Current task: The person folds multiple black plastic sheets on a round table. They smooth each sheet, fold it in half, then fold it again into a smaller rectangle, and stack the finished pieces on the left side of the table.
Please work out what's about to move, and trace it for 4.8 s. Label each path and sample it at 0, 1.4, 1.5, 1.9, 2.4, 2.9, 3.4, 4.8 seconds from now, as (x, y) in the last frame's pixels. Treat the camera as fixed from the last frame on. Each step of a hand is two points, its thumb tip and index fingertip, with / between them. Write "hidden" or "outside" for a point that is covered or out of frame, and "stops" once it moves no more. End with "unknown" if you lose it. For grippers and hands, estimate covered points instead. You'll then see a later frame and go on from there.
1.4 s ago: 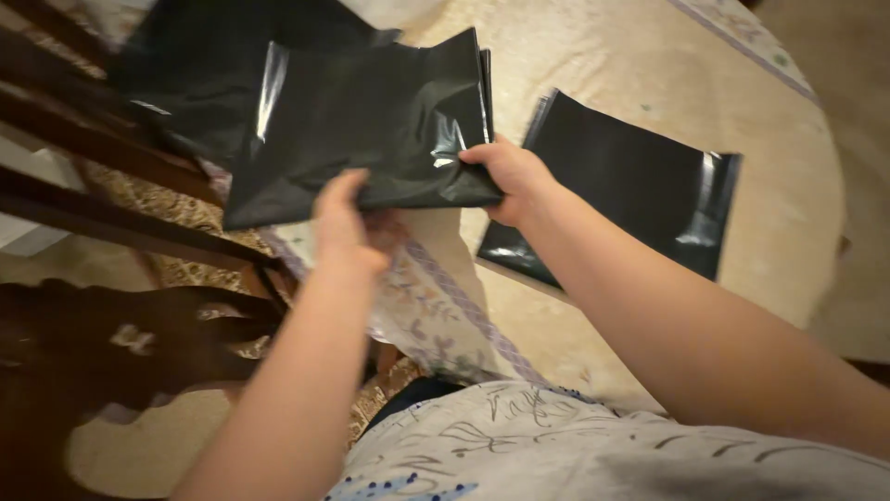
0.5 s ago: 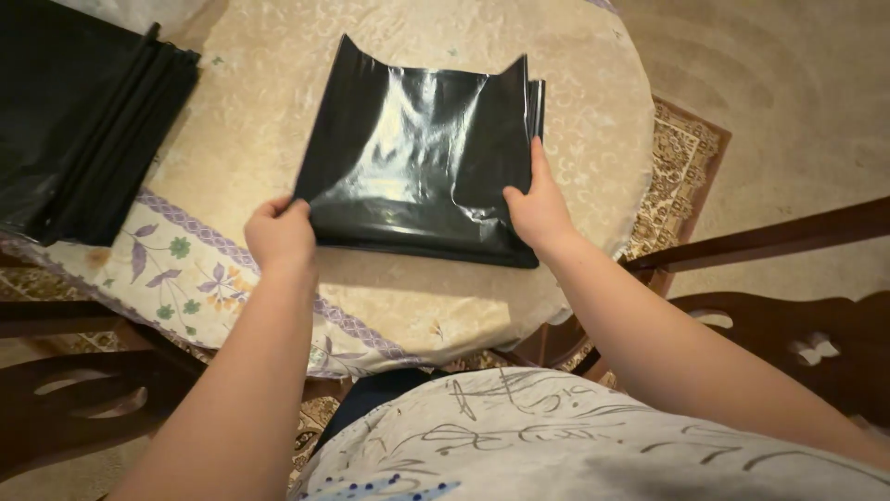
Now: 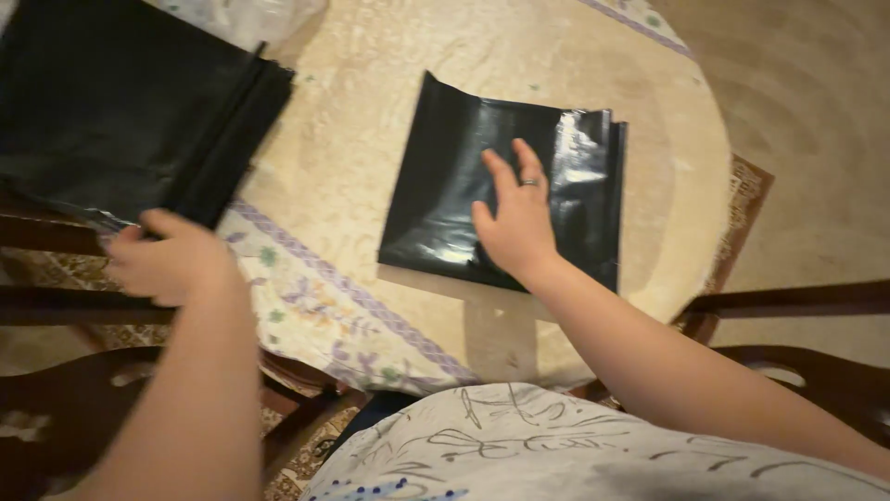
folded black plastic sheet: (118, 111) (465, 134) (494, 175) (494, 179) (500, 187) (500, 187) (500, 187) hidden
folded black plastic sheet: hidden (197, 119) (197, 119) (197, 119) (197, 119) (112, 134) (197, 223) (502, 192)
left hand: (159, 208)/(152, 225) (337, 182)/(343, 173) (370, 205)/(370, 201) (386, 205)/(361, 192) (393, 208)/(361, 182) (152, 236)/(134, 237) (270, 238)/(287, 237) (455, 221)/(428, 183)
right hand: (480, 208)/(492, 155) (566, 167)/(561, 124) (577, 199)/(578, 170) (554, 210)/(592, 166) (520, 226)/(549, 192) (397, 224)/(392, 197) (329, 172)/(326, 150) (472, 257)/(492, 203)

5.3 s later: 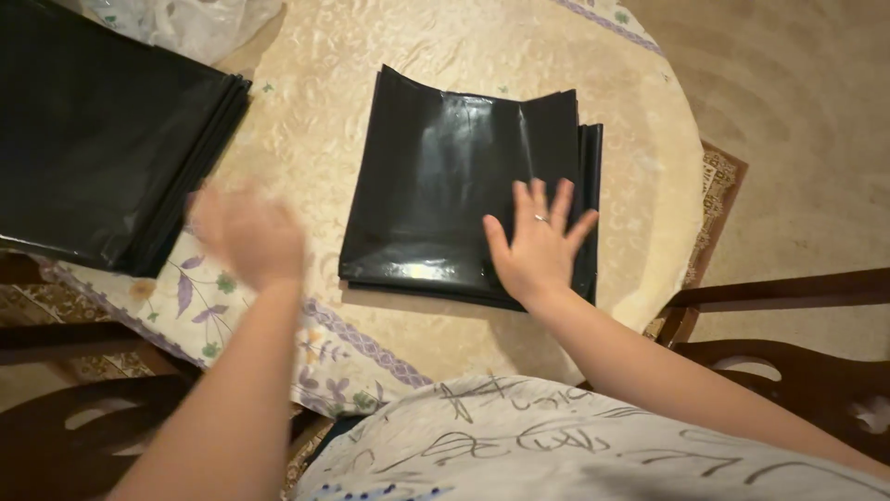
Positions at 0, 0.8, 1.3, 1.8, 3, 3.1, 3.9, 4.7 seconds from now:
folded black plastic sheet: (97, 146) (133, 177) (276, 157) (471, 187) (482, 190) (482, 190) hidden hidden
folded black plastic sheet: hidden hidden (40, 188) (40, 188) outside outside (330, 198) (447, 213)
left hand: (281, 203)/(258, 184) (209, 215)/(214, 217) (158, 238)/(179, 218) (359, 222)/(361, 224) (196, 263)/(213, 279) (234, 252)/(250, 261) (291, 223)/(304, 218) (348, 231)/(335, 239)
right hand: (483, 223)/(517, 183) (301, 179)/(291, 205) (357, 159)/(342, 103) (544, 232)/(564, 186) (245, 250)/(245, 253) (242, 209)/(240, 231) (488, 201)/(485, 160) (548, 224)/(565, 207)

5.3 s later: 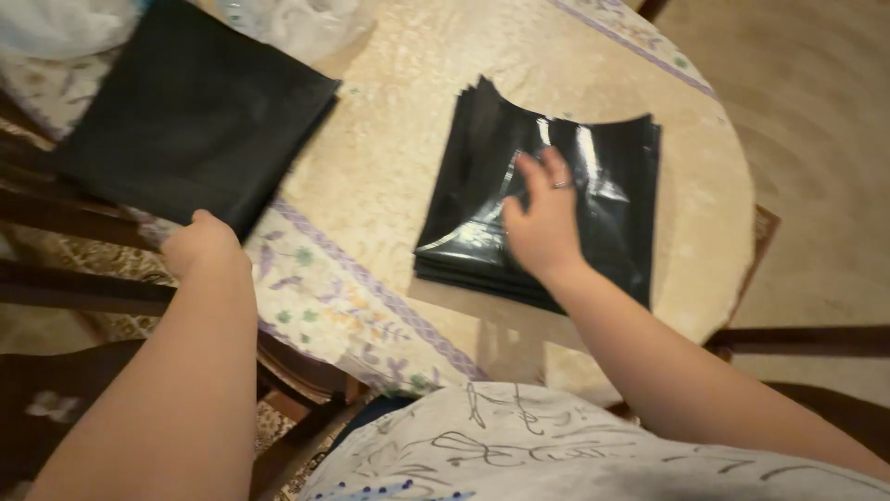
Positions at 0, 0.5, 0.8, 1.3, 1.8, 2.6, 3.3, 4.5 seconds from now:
folded black plastic sheet: (202, 118) (221, 170) (225, 204) (219, 223) (353, 136) (524, 224) (559, 214) (559, 214)
thin bundle of folded black plastic sheets: hidden hidden hidden (225, 231) (225, 231) (225, 231) (225, 231) (277, 237)
left hand: (210, 217)/(209, 238) (307, 232)/(309, 240) (325, 259)/(346, 299) (228, 261)/(249, 262) (347, 174)/(358, 168) (412, 247)/(367, 224) (447, 230)/(435, 219) (222, 304)/(198, 330)
right hand: (508, 204)/(520, 165) (349, 225)/(362, 210) (353, 243)/(368, 232) (331, 200)/(335, 202) (485, 133)/(478, 35) (607, 261)/(616, 216) (477, 293)/(473, 248) (368, 254)/(398, 228)

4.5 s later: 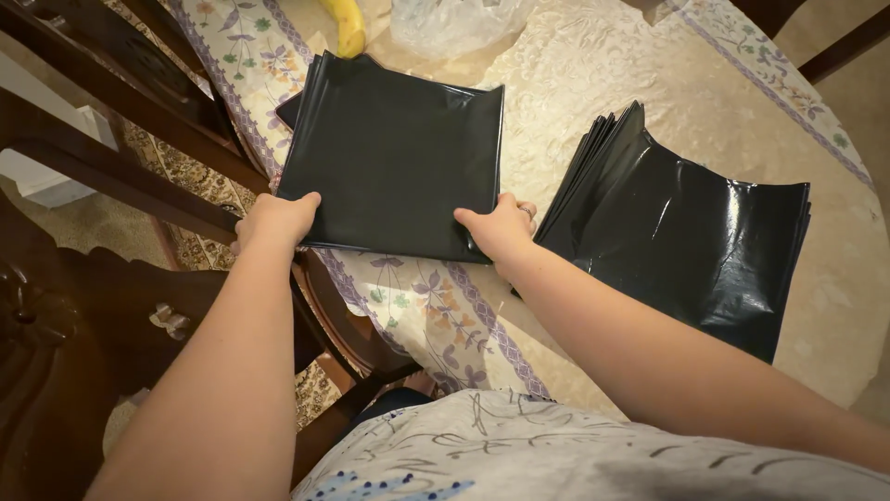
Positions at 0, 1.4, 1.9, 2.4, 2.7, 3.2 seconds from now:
thin bundle of folded black plastic sheets: (396, 160) (660, 257) (658, 261) (654, 260) (644, 275) (653, 261)
stack of folded black plastic sheets: (674, 250) (674, 250) (661, 272) (656, 270) (639, 281) (643, 263)
left hand: (313, 202)/(281, 217) (560, 214)/(524, 189) (552, 232)/(524, 220) (582, 202)/(554, 195) (573, 217)/(542, 169) (608, 280)/(600, 225)
right hand: (459, 213)/(493, 202) (730, 321)/(786, 310) (721, 325)/(704, 323) (725, 327)/(743, 332) (697, 328)/(792, 321) (635, 317)/(688, 297)

